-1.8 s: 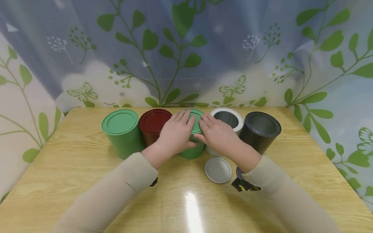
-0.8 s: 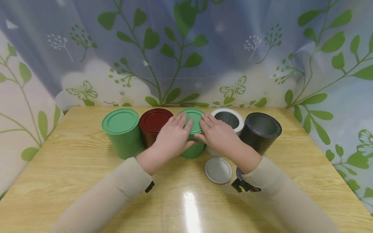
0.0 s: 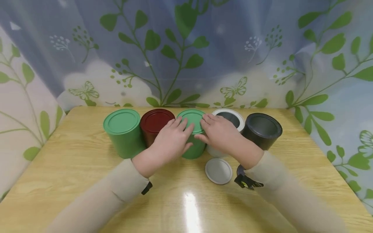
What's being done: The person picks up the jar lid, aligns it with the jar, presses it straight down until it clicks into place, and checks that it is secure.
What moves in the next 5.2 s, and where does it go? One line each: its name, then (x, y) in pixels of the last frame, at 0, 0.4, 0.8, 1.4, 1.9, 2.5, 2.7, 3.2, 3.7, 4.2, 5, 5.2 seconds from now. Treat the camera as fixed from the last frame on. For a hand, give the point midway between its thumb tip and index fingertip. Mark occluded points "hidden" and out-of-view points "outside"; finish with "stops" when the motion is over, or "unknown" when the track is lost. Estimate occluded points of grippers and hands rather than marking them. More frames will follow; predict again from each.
left hand: (192, 134) (192, 133) (193, 133) (193, 133) (192, 129) (191, 132) (191, 132) (192, 137) (197, 151) (202, 162) (207, 168) (210, 169)
right hand: (197, 128) (195, 127) (198, 129) (198, 131) (199, 130) (200, 129) (200, 130) (205, 135) (212, 144) (217, 155) (221, 167) (221, 169)

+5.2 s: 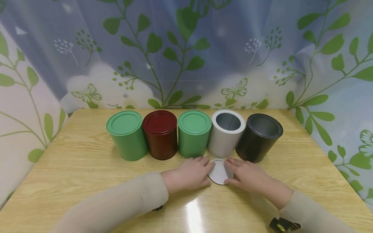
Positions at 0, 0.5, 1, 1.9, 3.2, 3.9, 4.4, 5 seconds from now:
white round jar lid: (220, 172) (221, 171) (220, 171) (219, 169) (226, 153) (229, 141) (230, 131) (229, 121)
left hand: (211, 170) (214, 170) (214, 171) (215, 170) (222, 157) (226, 146) (227, 137) (225, 128)
right hand: (223, 169) (221, 171) (221, 172) (220, 169) (228, 157) (231, 145) (232, 135) (230, 126)

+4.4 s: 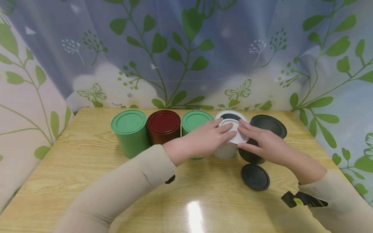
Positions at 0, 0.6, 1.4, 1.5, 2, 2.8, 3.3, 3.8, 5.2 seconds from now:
white round jar lid: (234, 131) (233, 122) (232, 120) (232, 120) (232, 124) (234, 130) stops
left hand: (230, 138) (229, 128) (229, 125) (229, 125) (229, 127) (230, 134) unknown
right hand: (236, 135) (233, 126) (232, 123) (232, 123) (233, 126) (233, 133) stops

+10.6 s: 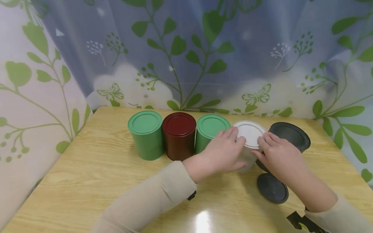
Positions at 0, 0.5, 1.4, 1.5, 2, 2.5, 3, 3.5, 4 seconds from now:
left hand: (241, 150) (241, 149) (251, 141) (251, 141) (250, 141) (250, 140) (251, 140) (249, 141) (247, 142)

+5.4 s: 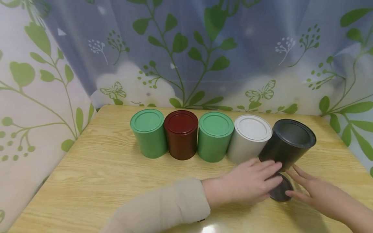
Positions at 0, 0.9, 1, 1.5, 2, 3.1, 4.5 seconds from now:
black round jar lid: (279, 187) (277, 186) (278, 187) (279, 182) (288, 172) (290, 139) (294, 132)
left hand: (269, 182) (271, 190) (270, 189) (273, 185) (281, 174) (286, 149) (284, 139)
right hand: (281, 178) (274, 189) (273, 189) (276, 184) (286, 175) (292, 148) (294, 137)

